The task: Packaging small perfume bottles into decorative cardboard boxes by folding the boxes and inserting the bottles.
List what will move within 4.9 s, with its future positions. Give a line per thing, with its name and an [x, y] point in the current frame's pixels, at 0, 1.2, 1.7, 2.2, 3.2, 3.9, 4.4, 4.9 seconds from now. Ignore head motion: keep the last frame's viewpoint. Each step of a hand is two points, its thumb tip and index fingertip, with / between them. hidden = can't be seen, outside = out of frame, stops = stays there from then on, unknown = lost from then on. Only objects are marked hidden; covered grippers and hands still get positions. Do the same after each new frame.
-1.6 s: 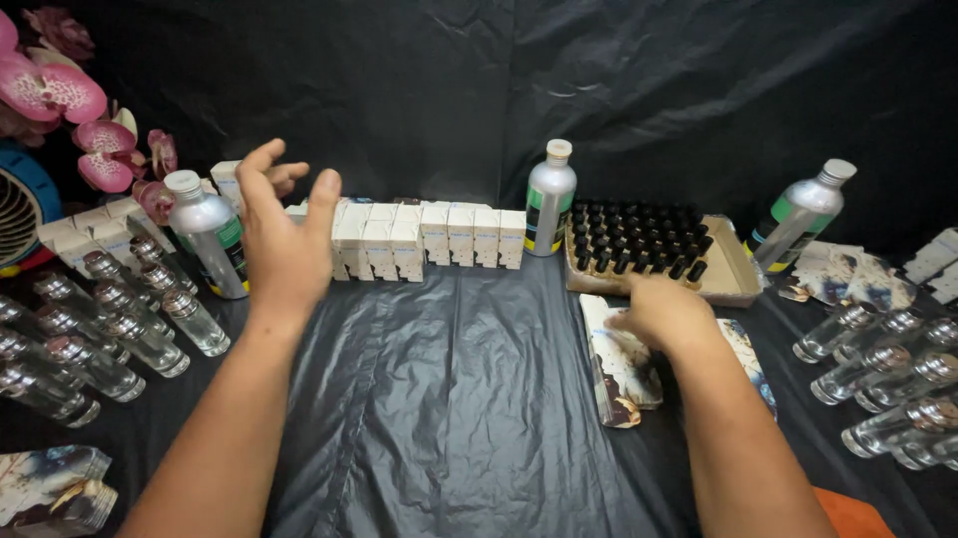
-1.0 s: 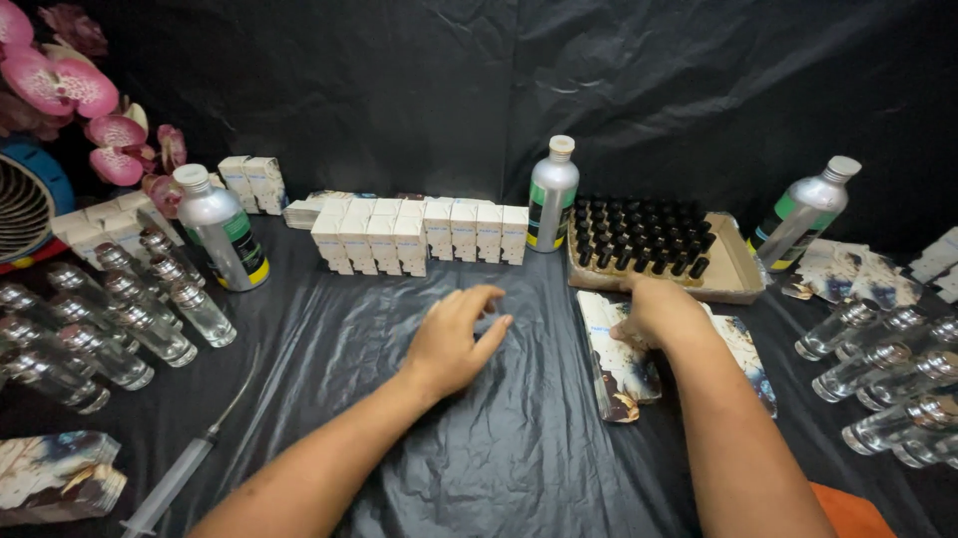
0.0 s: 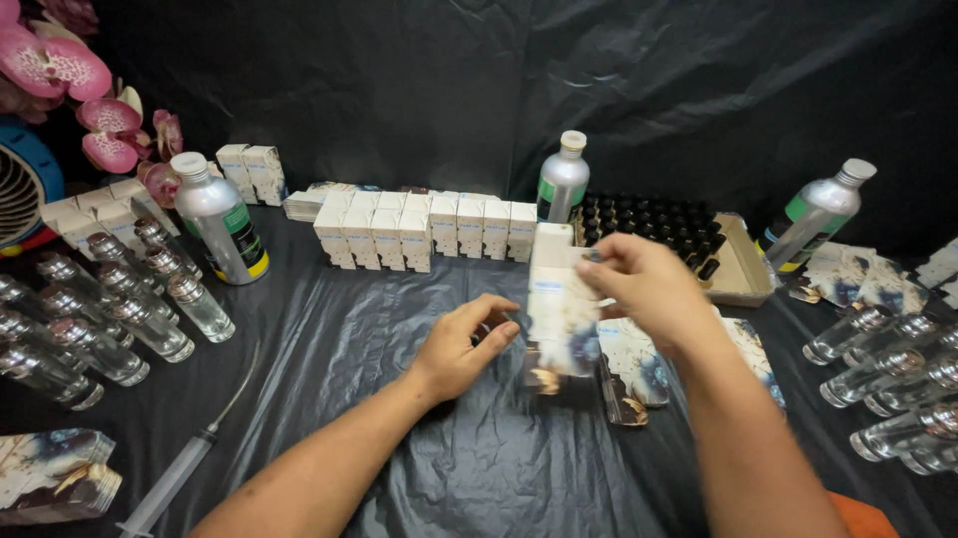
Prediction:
small decorative cardboard perfume box: [563, 311] [513, 282] [507, 281] [515, 290] [504, 283] [517, 296] [486, 274] [484, 289]
left hand: [516, 326]/[516, 309] [507, 317]/[503, 314] [508, 314]/[505, 310] [515, 323]/[510, 317] [507, 314]/[501, 314] [513, 330]/[507, 324] [453, 276]/[446, 265] [488, 298]/[477, 290]
right hand: [580, 270]/[580, 267] [512, 275]/[561, 225] [493, 305]/[490, 286] [516, 274]/[515, 261] [494, 312]/[492, 296] [523, 277]/[525, 266] [510, 290]/[526, 269] [488, 332]/[484, 319]

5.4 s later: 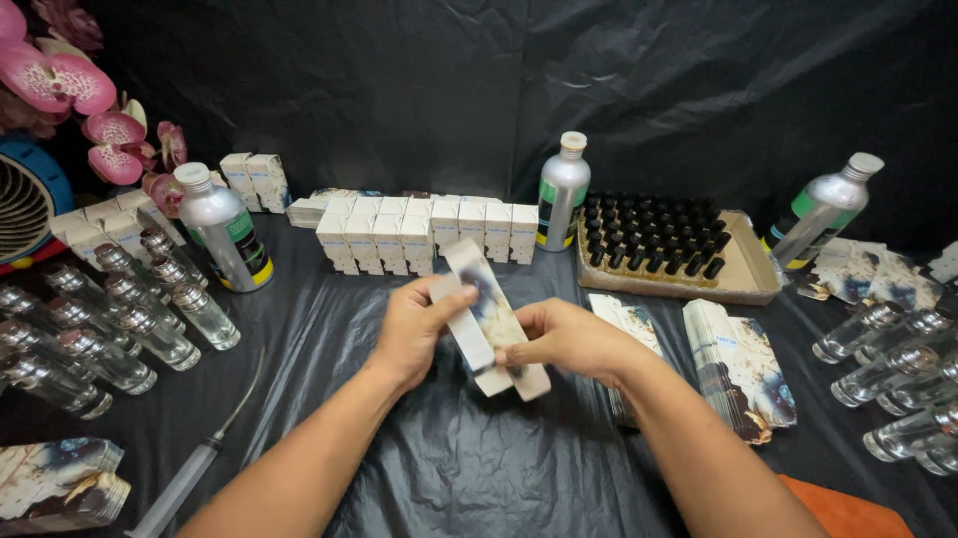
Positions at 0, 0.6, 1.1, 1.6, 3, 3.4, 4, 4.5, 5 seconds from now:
small decorative cardboard perfume box: [488, 318] [496, 322] [496, 318] [493, 328] [500, 330] [505, 335] [523, 362] stops
left hand: [474, 293]/[464, 296] [501, 313]/[490, 310] [509, 325]/[501, 320] [488, 310]/[479, 306] [497, 313]/[482, 284] [502, 318]/[497, 277] [526, 351]/[523, 311] stops
right hand: [491, 363]/[485, 349] [487, 349]/[484, 340] [494, 344]/[497, 334] [483, 359]/[490, 342] [510, 293]/[507, 267] [510, 298]/[501, 280] [515, 286]/[516, 279] stops

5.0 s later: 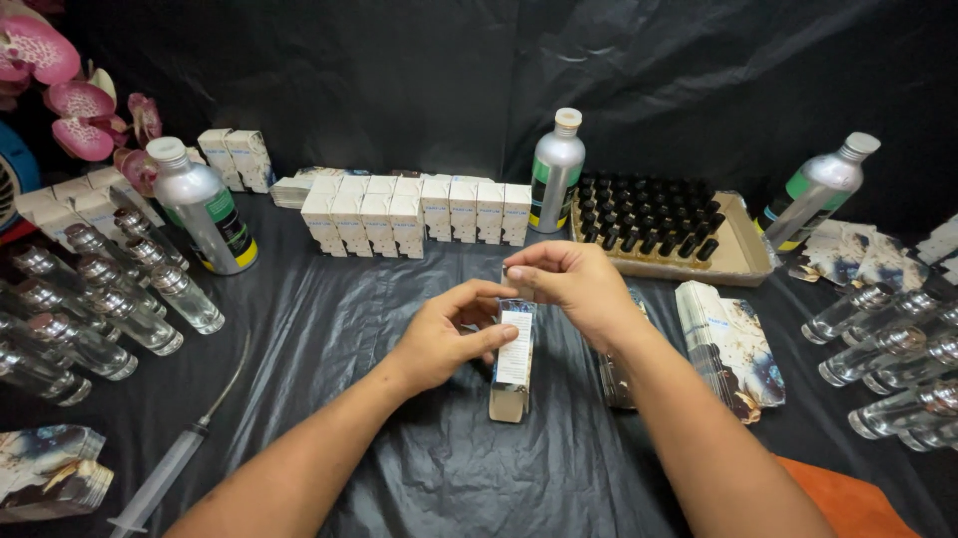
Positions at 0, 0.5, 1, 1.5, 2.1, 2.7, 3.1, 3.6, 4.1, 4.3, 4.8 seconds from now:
small decorative cardboard perfume box: [512, 348] [514, 346] [512, 346] [511, 345] [518, 350] [511, 347] [511, 345] [510, 345] [505, 335] stops
left hand: [514, 333]/[514, 293] [516, 330]/[517, 292] [513, 330]/[514, 292] [513, 329]/[514, 292] [515, 334]/[521, 300] [512, 328]/[514, 292] [511, 328]/[513, 291] [511, 329]/[511, 293] [502, 318]/[499, 278] [501, 313]/[497, 278] [496, 305]/[490, 278]

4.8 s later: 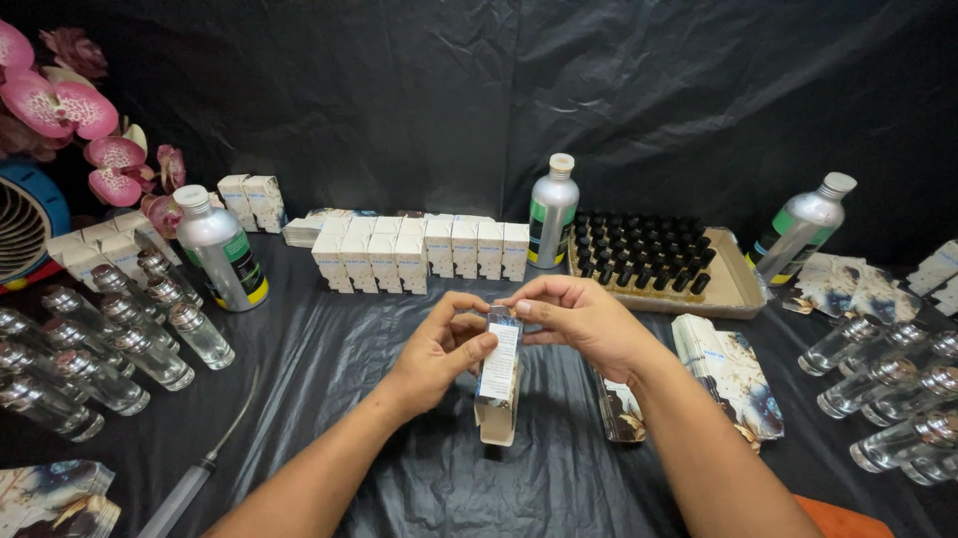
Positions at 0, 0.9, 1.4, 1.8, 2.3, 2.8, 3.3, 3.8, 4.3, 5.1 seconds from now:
small decorative cardboard perfume box: [498, 365] [492, 310] [510, 330] [510, 351] [519, 368] stops
left hand: [495, 338]/[489, 312] [463, 309]/[447, 283] [508, 372]/[482, 277] [511, 368]/[506, 302] [518, 381]/[516, 319] stops
right hand: [512, 306]/[504, 304] [515, 316]/[530, 259] [508, 314]/[506, 292] [506, 332]/[514, 293] [510, 302]/[510, 287] [519, 295]/[517, 283] [514, 303]/[515, 287] [514, 302]/[515, 287] [524, 295]/[517, 284] [515, 300]/[513, 286]

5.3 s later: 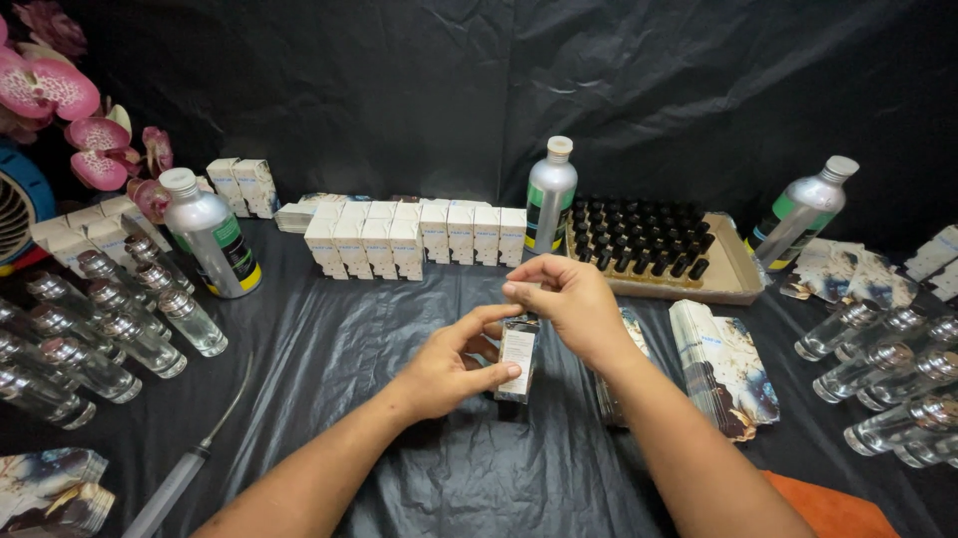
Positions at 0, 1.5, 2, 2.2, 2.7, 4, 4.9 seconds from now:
small decorative cardboard perfume box: [515, 360] [507, 351] [502, 345] [500, 350] [502, 341] [504, 331] [500, 333]
small black-capped perfume bottle: [704, 244] [704, 244] [704, 244] [704, 244] [704, 244] [721, 238] [511, 283]
left hand: [514, 372]/[516, 310] [509, 363]/[510, 303] [502, 357]/[500, 287] [503, 364]/[508, 297] [498, 355]/[482, 277] [503, 345]/[477, 274] [497, 351]/[491, 302]
right hand: [507, 292]/[508, 275] [516, 280]/[509, 267] [505, 304]/[508, 245] [500, 326]/[502, 250] [522, 300]/[511, 241] [713, 241]/[719, 234] [518, 272]/[520, 254]

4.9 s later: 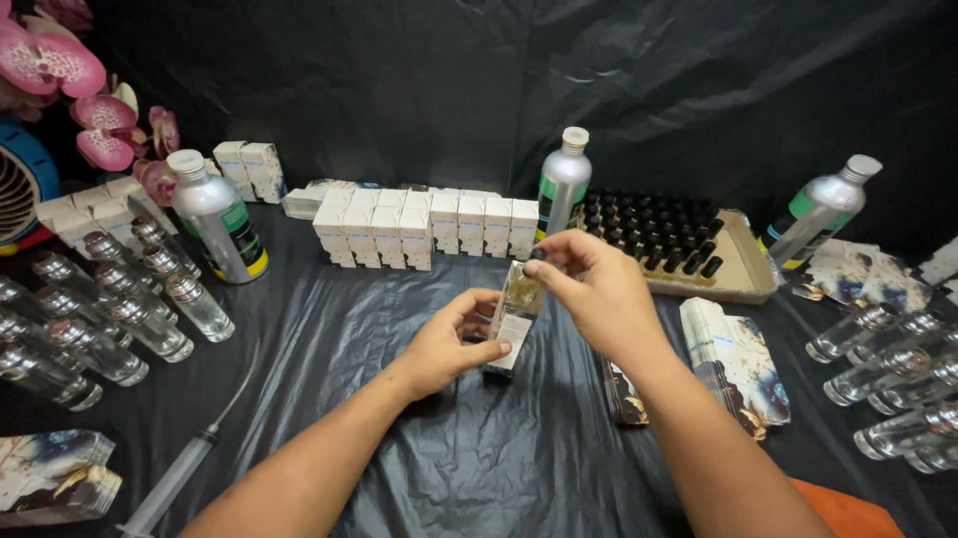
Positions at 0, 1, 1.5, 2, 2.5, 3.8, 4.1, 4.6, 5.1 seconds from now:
small decorative cardboard perfume box: [512, 329] [507, 319] [509, 325] [509, 325] [513, 327] [506, 305] [492, 279] [491, 267] [445, 260]
left hand: [509, 347]/[503, 297] [508, 329]/[495, 263] [512, 332]/[505, 276] [513, 331]/[491, 274] [514, 341]/[502, 277] [494, 300]/[489, 261] [465, 277]/[467, 243] [459, 286]/[456, 248] [445, 268]/[449, 250]
right hand: [535, 268]/[536, 250] [513, 298]/[513, 277] [522, 271]/[512, 255] [523, 281]/[512, 273] [528, 288]/[524, 281] [499, 357]/[505, 259] [517, 308]/[511, 238] [535, 264]/[511, 269] [508, 289]/[523, 264]

